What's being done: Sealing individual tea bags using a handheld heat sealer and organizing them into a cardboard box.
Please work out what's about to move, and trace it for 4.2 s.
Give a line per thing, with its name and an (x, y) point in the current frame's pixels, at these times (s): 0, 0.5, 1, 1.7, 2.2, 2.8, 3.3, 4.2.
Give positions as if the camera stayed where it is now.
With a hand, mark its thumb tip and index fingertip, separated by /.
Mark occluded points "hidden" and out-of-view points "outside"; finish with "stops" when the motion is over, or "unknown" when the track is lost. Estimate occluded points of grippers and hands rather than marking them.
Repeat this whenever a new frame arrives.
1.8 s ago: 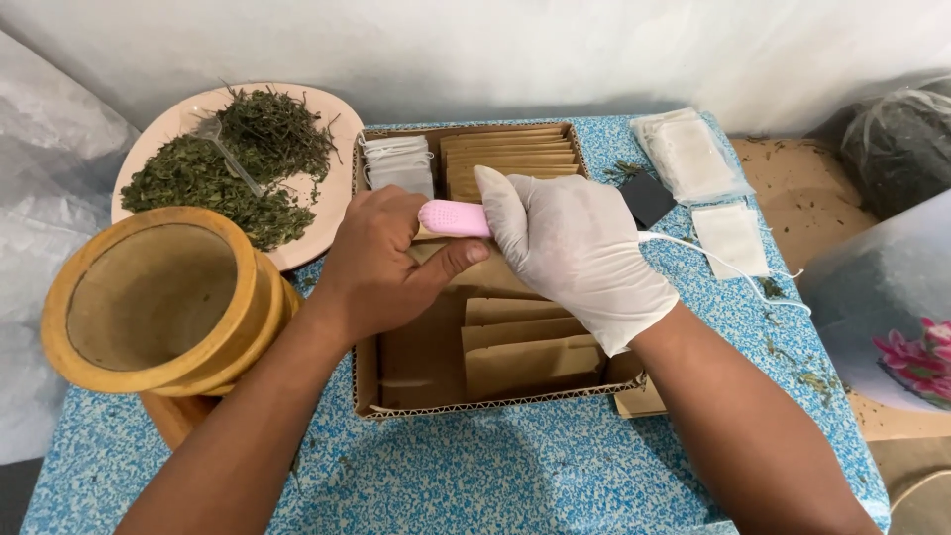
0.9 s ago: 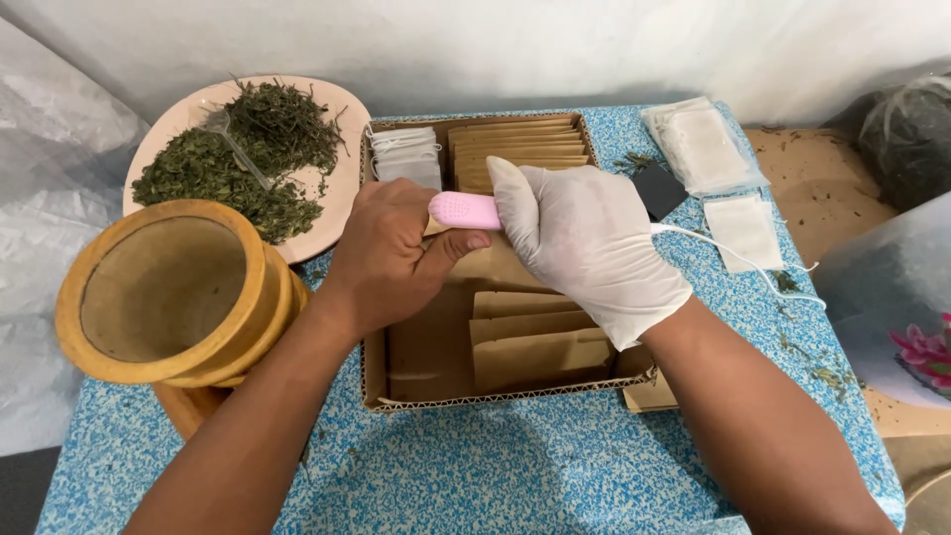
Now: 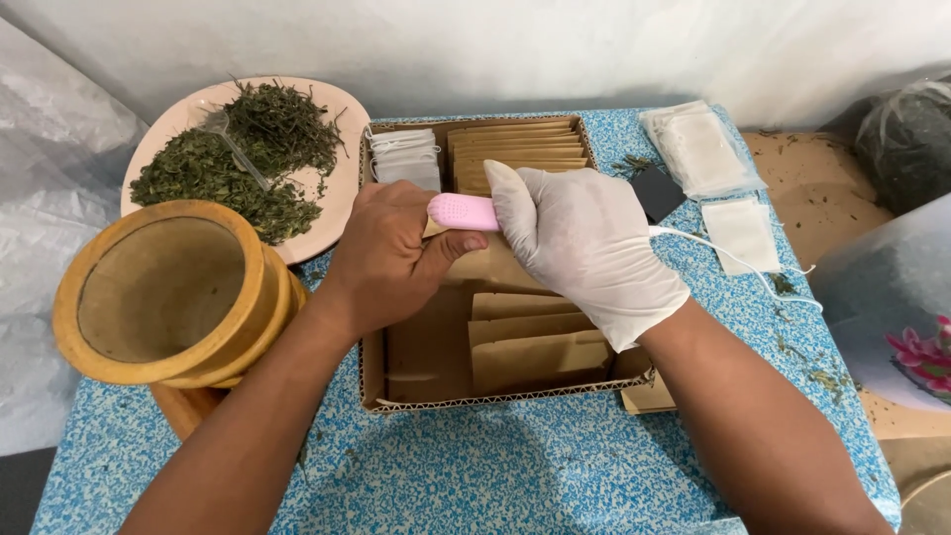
brown kraft paper pouch: (487, 259) (487, 258) (486, 258) (488, 264) (481, 273) (464, 252) (483, 276) (481, 255)
left hand: (485, 226)/(442, 255) (488, 221)/(434, 255) (488, 220)/(433, 256) (492, 230)/(435, 258) (497, 239)/(480, 233) (516, 268)/(475, 185) (505, 258)/(463, 217) (497, 267)/(457, 234)
right hand: (494, 173)/(528, 224) (494, 172)/(527, 222) (493, 169)/(530, 223) (494, 181)/(531, 229) (488, 189)/(529, 231) stops

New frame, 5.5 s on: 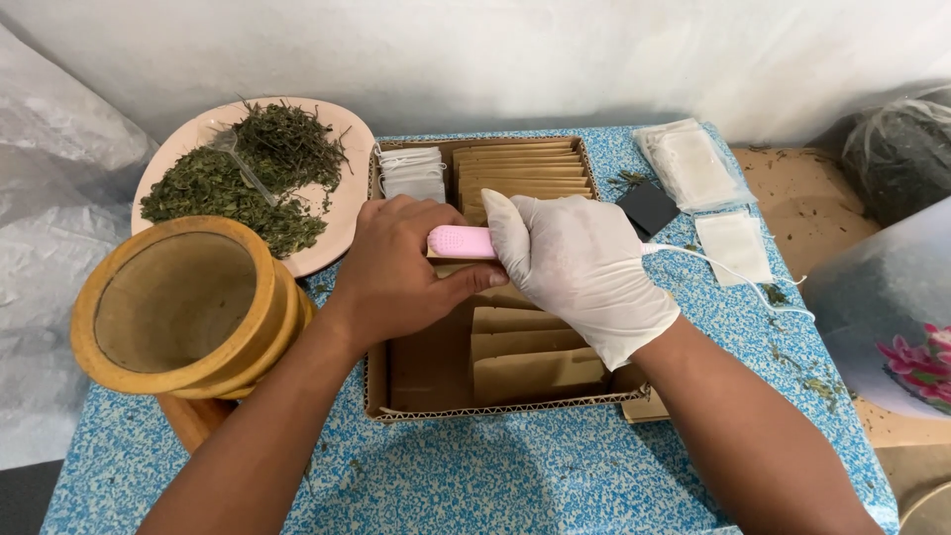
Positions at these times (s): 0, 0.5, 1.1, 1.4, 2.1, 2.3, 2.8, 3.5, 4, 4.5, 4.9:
pink handheld heat sealer: (468, 242) (480, 222) (486, 217) (485, 217) (471, 238) stops
left hand: (506, 278)/(464, 245) (510, 270)/(450, 257) (498, 262)/(453, 241) (489, 264)/(448, 240) (473, 271)/(451, 199) (493, 272)/(460, 205) (503, 275)/(460, 214) (504, 276)/(465, 211) (495, 275)/(462, 202) (492, 265)/(464, 226) (489, 263)/(464, 229)
right hand: (491, 201)/(522, 254) (510, 186)/(535, 233) (521, 181)/(535, 235) (521, 180)/(536, 234) (505, 203)/(517, 246) (504, 201)/(519, 245) (503, 201)/(517, 241) (499, 208)/(525, 242) (489, 203)/(519, 242) (502, 205)/(523, 241) (504, 203)/(526, 245)

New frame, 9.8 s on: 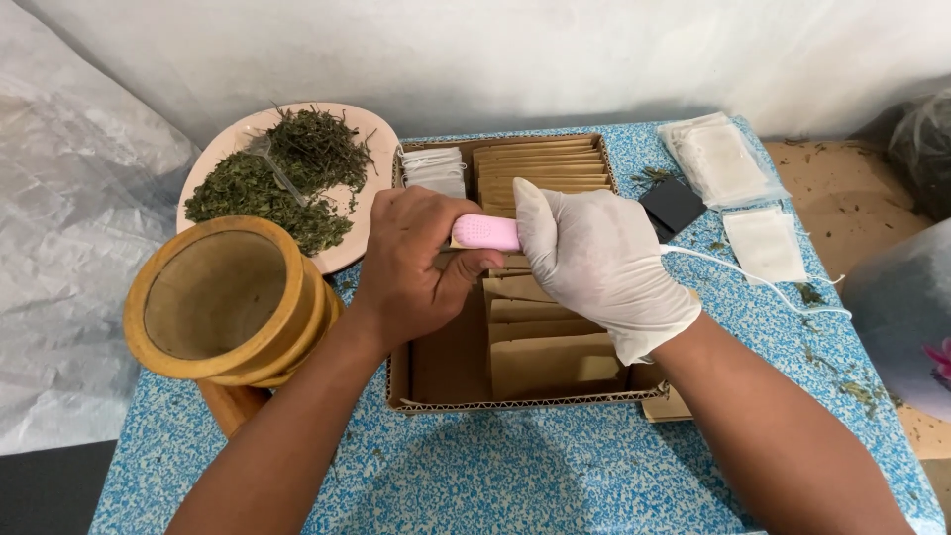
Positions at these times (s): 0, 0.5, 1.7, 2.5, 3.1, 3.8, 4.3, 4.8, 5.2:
brown kraft paper pouch: (505, 259) (506, 259) (506, 258) (505, 259) (485, 262) stops
left hand: (506, 257)/(482, 222) (506, 257)/(482, 223) (506, 257)/(481, 225) (505, 255)/(483, 223) (528, 279)/(487, 215) stops

